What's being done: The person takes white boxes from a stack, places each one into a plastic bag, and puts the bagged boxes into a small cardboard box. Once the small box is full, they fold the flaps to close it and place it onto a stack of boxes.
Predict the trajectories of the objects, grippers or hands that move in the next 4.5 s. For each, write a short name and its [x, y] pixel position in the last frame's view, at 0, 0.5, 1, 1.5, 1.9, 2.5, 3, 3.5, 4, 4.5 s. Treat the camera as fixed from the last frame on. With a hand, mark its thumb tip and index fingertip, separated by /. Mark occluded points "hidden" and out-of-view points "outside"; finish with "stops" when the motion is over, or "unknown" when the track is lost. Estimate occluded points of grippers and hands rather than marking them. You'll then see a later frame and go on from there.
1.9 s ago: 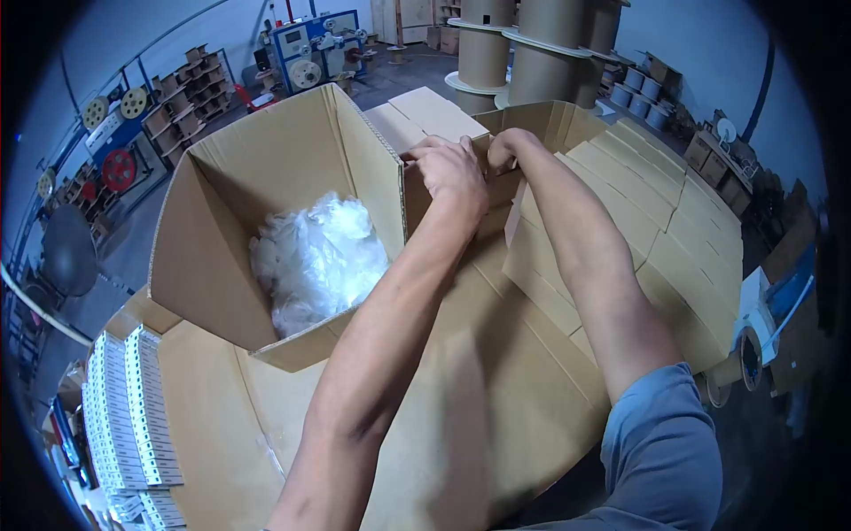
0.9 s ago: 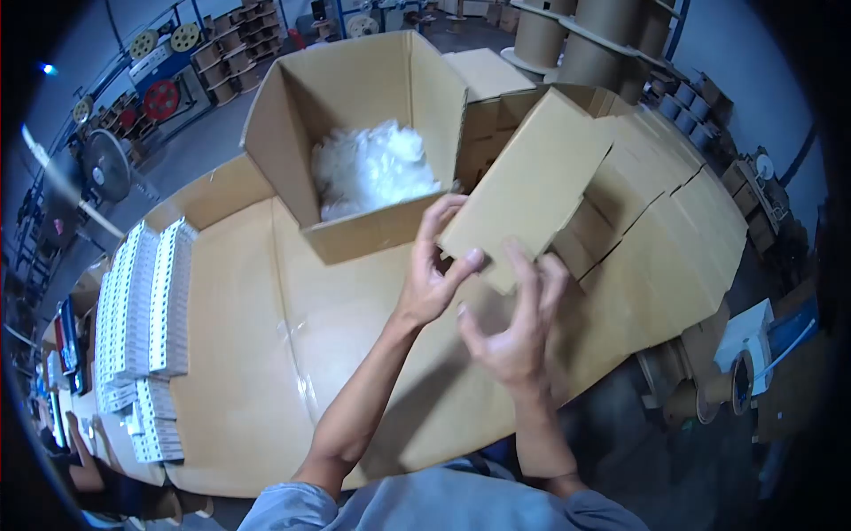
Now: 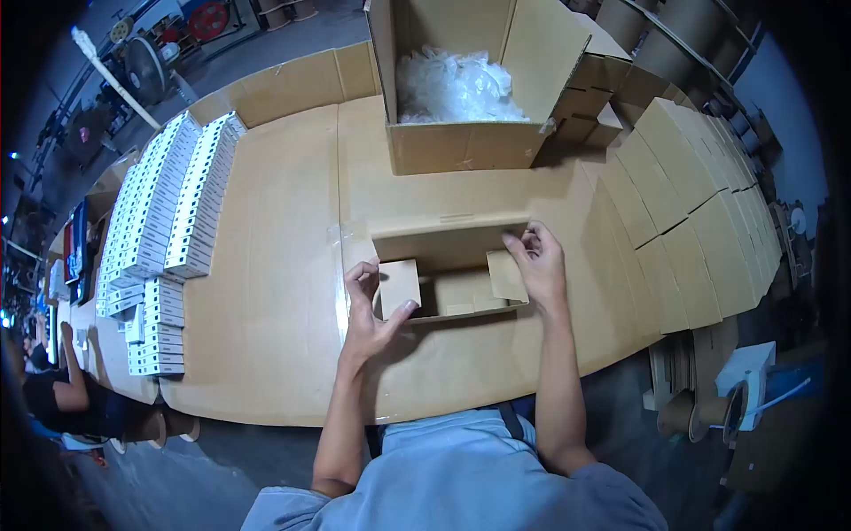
small brown cardboard box: [452, 276] [452, 275] [449, 257] [453, 180] [455, 168] stops
white product box with logo: hidden hidden hidden hidden hidden [122, 330] [128, 331] [124, 344] [226, 326] [500, 238]
left hand: [413, 305]/[370, 260] [434, 301]/[391, 241] [371, 250]/[376, 218] [383, 155]/[383, 153] [383, 153]/[363, 148] [184, 298]/[168, 288] [140, 333]/[111, 330] [129, 346]/[113, 344] [244, 356]/[214, 349] [436, 116]/[431, 109]
right hand: [503, 239]/[512, 229] [490, 293]/[515, 256] [529, 232]/[531, 227] [508, 156]/[514, 158] [504, 156]/[520, 155] [471, 250]/[482, 215] [456, 277]/[466, 239] [418, 290]/[422, 246] [344, 332]/[343, 279] [502, 247]/[491, 241]

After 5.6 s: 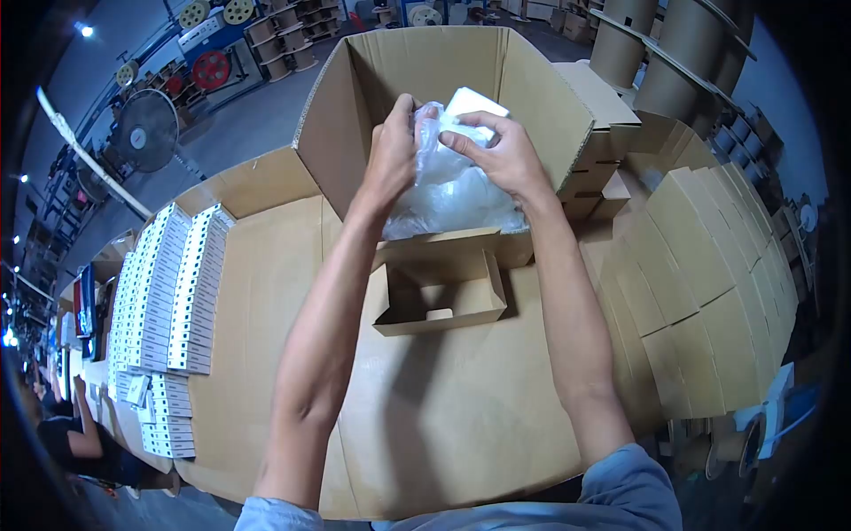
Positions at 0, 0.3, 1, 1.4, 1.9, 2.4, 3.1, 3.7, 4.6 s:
white product box with logo: [475, 117] [488, 116] [487, 278] [438, 411] [452, 380] [430, 419] [439, 391] [451, 403] [411, 385]
clear plastic bag: [436, 149] [440, 151] [405, 296] [400, 408] [400, 410] [388, 403] [383, 416] [380, 414] [422, 430]
left hand: [438, 112]/[425, 119] [426, 131]/[404, 120] [378, 319]/[376, 320] [373, 413]/[355, 397] [356, 429]/[349, 398] [363, 403]/[368, 411] [366, 418]/[344, 409] [343, 402]/[327, 385] [428, 447]/[408, 415]
right hand: [443, 139]/[452, 127] [477, 111]/[479, 123] [505, 282]/[471, 275] [407, 426]/[415, 416] [447, 398]/[448, 406] [406, 430]/[411, 427] [419, 416]/[427, 414] [431, 428]/[438, 423] [421, 419]/[448, 382]

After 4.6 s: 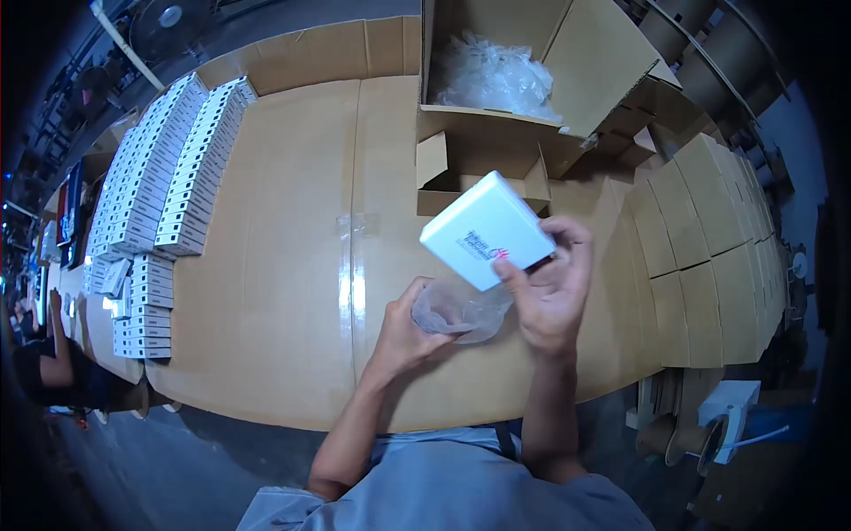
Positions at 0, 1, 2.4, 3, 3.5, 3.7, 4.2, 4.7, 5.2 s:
white product box with logo: [488, 231] [454, 277] [454, 290] [501, 183] [547, 167] [545, 169] [535, 176] stops
clear plastic bag: [461, 311] [448, 304] [450, 287] [498, 172] [546, 161] [543, 166] [535, 173] stops
left hand: [467, 332]/[447, 292] [419, 288]/[433, 276] [415, 269]/[439, 277] [434, 219]/[434, 184] [447, 203]/[448, 184] [445, 201]/[446, 185] [446, 216]/[447, 182] [201, 296]/[187, 282] [126, 311]/[110, 314]
right hand: [499, 268]/[539, 222] [487, 284]/[492, 266] [468, 315]/[460, 294] [517, 201]/[533, 184] [553, 185]/[560, 174] [550, 182]/[556, 172] [538, 197]/[555, 189] [533, 173]/[557, 183] [545, 185]/[561, 174]

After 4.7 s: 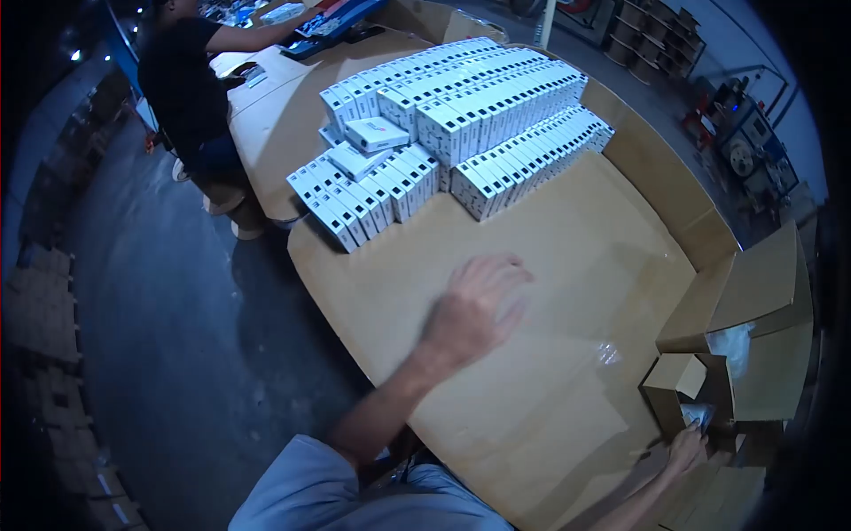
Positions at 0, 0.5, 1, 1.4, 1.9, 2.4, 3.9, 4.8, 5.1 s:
white product box with logo: [356, 159] [354, 159] [384, 243] [648, 453] [746, 438] [776, 353] [680, 470] [654, 485] [653, 481]
clear plastic bag: hidden hidden hidden hidden [720, 342] [755, 355] [663, 467] [655, 456] [656, 454]
left hand: [521, 303]/[525, 279] [361, 173]/[334, 152] [372, 272]/[346, 238] [638, 458]/[651, 436] [707, 348]/[717, 327] [759, 348]/[755, 336] [686, 464]/[687, 455] [704, 409]/[704, 389] [644, 453]/[650, 444]
right hand: [698, 418]/[696, 431] [698, 433]/[705, 430] [636, 453]/[653, 431] [644, 465]/[649, 455] [737, 447]/[741, 441] [775, 353]/[771, 352] [663, 484]/[666, 483] [641, 489]/[638, 491] [642, 484]/[637, 484]

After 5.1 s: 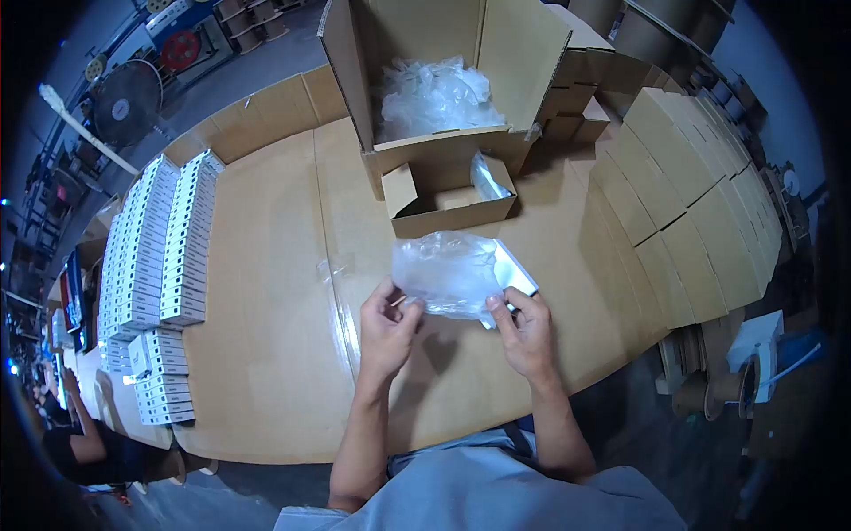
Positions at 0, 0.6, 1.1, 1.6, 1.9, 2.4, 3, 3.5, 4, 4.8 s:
white product box with logo: [507, 277] [495, 274] [502, 263] [469, 266] [461, 286] [438, 280] [441, 279] [439, 289] [439, 307] [439, 292]
clear plastic bag: [447, 275] [449, 290] [442, 310] [450, 321] [449, 325] [436, 316] [437, 307] [433, 289] [435, 305] [433, 291]
left hand: [422, 296]/[419, 283] [409, 324]/[409, 303] [446, 317]/[430, 291] [454, 324]/[441, 299] [452, 324]/[444, 297] [401, 289]/[424, 283] [393, 285]/[406, 264] [380, 281]/[396, 251] [419, 302]/[425, 296] [388, 282]/[406, 274]
right hand: [485, 302]/[489, 303] [482, 293]/[478, 299] [514, 288]/[498, 273] [491, 278]/[516, 249] [480, 270]/[491, 254] [476, 300]/[480, 280] [479, 292]/[478, 288] [473, 301]/[479, 276] [459, 304]/[457, 295] [466, 292]/[466, 272]

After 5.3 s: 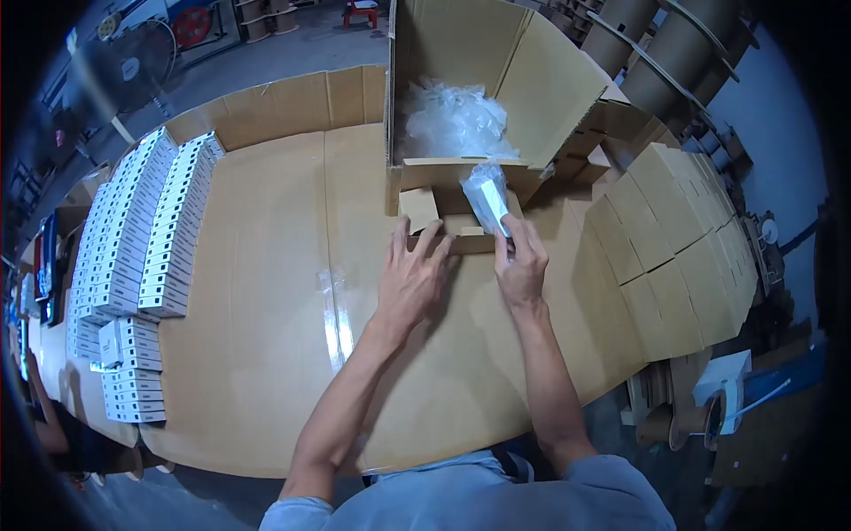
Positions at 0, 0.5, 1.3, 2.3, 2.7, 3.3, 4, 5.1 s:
white product box with logo: [488, 203] [474, 205] [483, 206] [539, 196] [540, 198] [518, 202] [548, 198] [337, 271]
clear plastic bag: [487, 196] [473, 202] [482, 204] [539, 193] [540, 195] [516, 199] [547, 195] [336, 270]
left hand: [440, 267]/[450, 238] [448, 265]/[448, 236] [444, 263]/[448, 234] [520, 204]/[513, 182] [524, 187]/[514, 187] [510, 213]/[468, 208] [541, 233]/[508, 197] [121, 367]/[105, 377]
right hand: [500, 232]/[503, 216] [487, 227]/[488, 218] [510, 226]/[516, 210] [532, 209]/[537, 196] [532, 211]/[538, 202] [529, 216]/[532, 209] [536, 214]/[540, 212] [263, 361]/[245, 333]

